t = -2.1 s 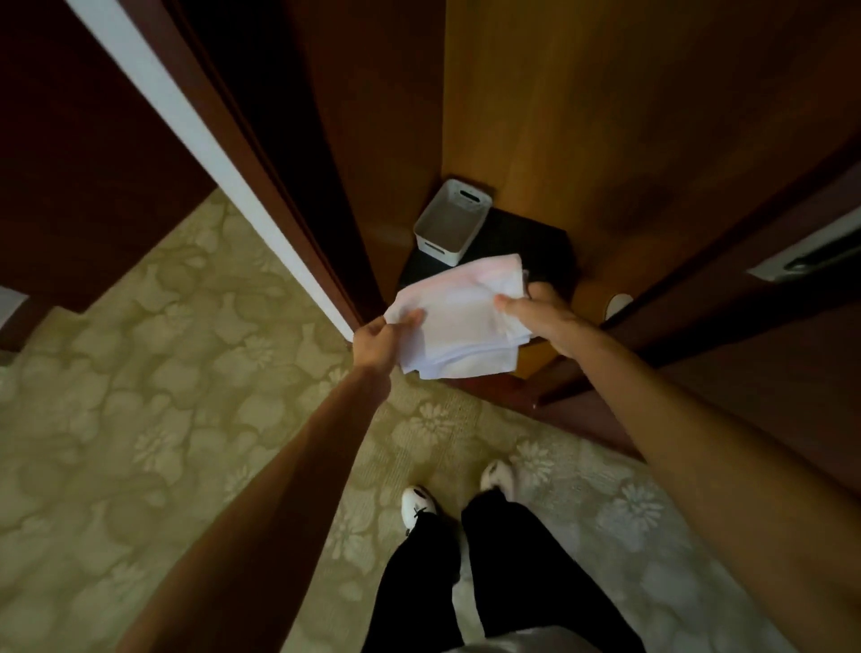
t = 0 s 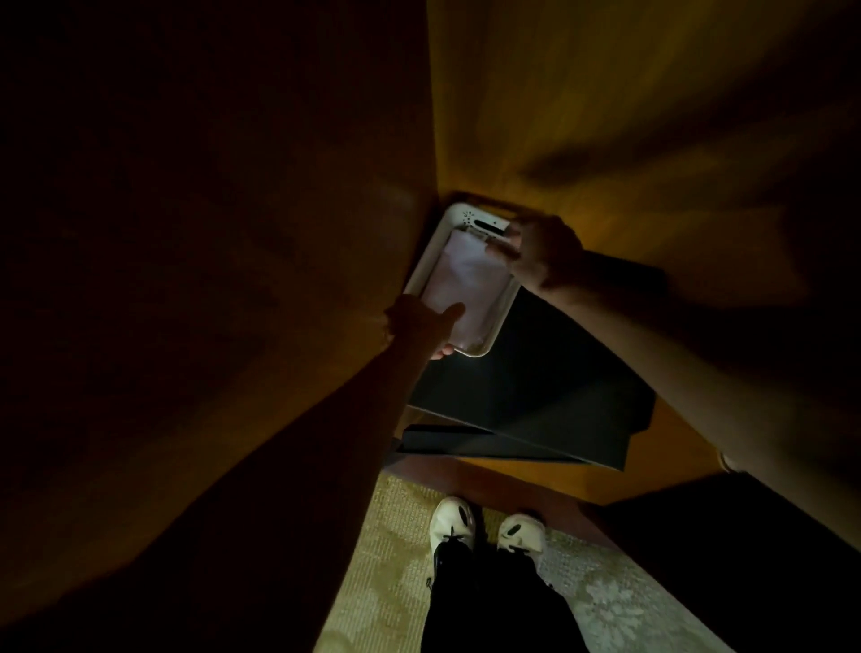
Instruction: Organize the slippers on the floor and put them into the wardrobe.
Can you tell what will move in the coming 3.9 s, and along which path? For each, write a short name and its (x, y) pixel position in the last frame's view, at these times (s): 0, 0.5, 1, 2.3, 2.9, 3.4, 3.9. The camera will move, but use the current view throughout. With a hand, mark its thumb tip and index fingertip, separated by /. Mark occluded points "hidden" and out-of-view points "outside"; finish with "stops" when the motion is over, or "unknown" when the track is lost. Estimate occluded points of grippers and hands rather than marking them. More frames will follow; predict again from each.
folded white cloth: (465, 283) (459, 304) (459, 304) (459, 304) (459, 304) hidden hidden
left hand: (473, 297)/(419, 315) (576, 505)/(530, 476) unknown
right hand: (484, 246)/(505, 229) (701, 466)/(699, 452) unknown

